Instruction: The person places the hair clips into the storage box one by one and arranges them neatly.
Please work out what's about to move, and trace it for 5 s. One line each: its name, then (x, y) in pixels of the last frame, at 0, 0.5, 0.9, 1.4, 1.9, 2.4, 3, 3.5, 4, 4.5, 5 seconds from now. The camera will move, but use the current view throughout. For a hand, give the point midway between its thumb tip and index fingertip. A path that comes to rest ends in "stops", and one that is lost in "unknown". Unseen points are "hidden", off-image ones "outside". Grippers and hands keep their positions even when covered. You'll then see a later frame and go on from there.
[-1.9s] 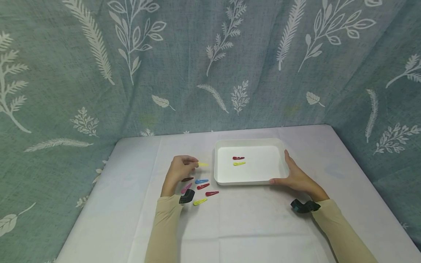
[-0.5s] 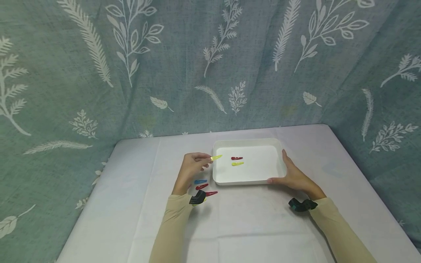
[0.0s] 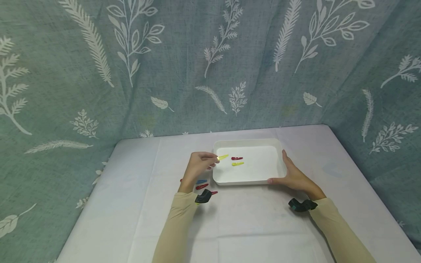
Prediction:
yellow hair clip: (222, 157) (226, 158) (230, 159) (233, 160) (235, 162) (237, 164) (239, 167) (239, 169) stops
left hand: (209, 157) (213, 158) (216, 159) (219, 161) (222, 162) (225, 164) (227, 166) (226, 167) stops

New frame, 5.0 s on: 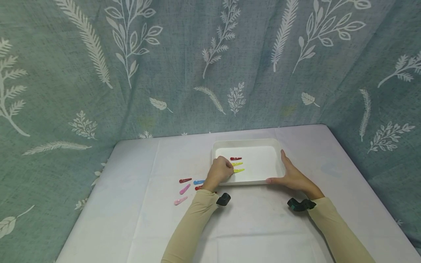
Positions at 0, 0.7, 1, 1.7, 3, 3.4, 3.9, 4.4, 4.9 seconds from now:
left hand: (225, 170) (223, 167) (218, 163) (199, 161) (189, 174) (189, 176) (189, 178) (188, 180) (188, 182)

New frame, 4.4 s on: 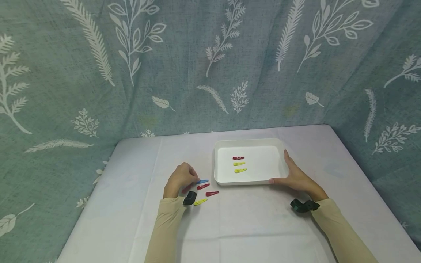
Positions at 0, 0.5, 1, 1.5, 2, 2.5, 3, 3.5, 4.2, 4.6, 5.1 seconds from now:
blue hair clip: (203, 181) (203, 181) (202, 180) (202, 180) (202, 178) (201, 168) (207, 164) (221, 163) (231, 165) (235, 166) (238, 168)
left hand: (191, 180) (190, 182) (191, 184) (190, 184) (189, 179) (189, 169) (196, 164) (207, 163) (217, 165) (221, 166) (224, 167)

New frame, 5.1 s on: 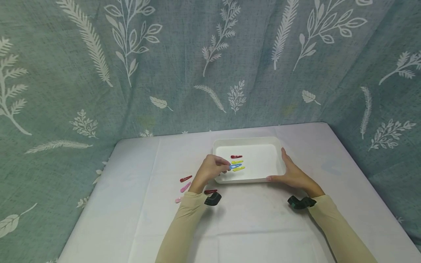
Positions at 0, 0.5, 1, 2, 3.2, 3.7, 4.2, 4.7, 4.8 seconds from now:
blue hair clip: (235, 167) (237, 168) (238, 170) (239, 173) stops
left hand: (222, 166) (224, 167) (225, 169) (226, 172) stops

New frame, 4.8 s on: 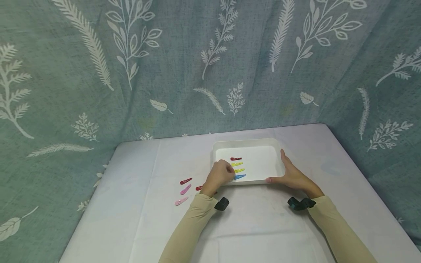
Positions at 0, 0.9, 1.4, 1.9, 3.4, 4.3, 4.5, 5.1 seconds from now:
left hand: (225, 175) (206, 162) (186, 159) (174, 161) (174, 176) (174, 183) (174, 183) (174, 175)

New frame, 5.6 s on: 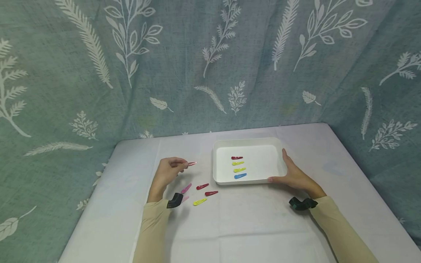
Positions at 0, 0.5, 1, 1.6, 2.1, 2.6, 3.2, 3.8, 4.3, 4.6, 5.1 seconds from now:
red hair clip: (191, 164) (201, 157) (210, 150) (218, 145) (223, 142) (227, 142) (230, 143) (232, 144) (235, 146) (236, 148) (236, 150)
left hand: (180, 164) (189, 156) (197, 150) (205, 144) (210, 143) (213, 143) (216, 142) (219, 143) (222, 145) (223, 147) (224, 149)

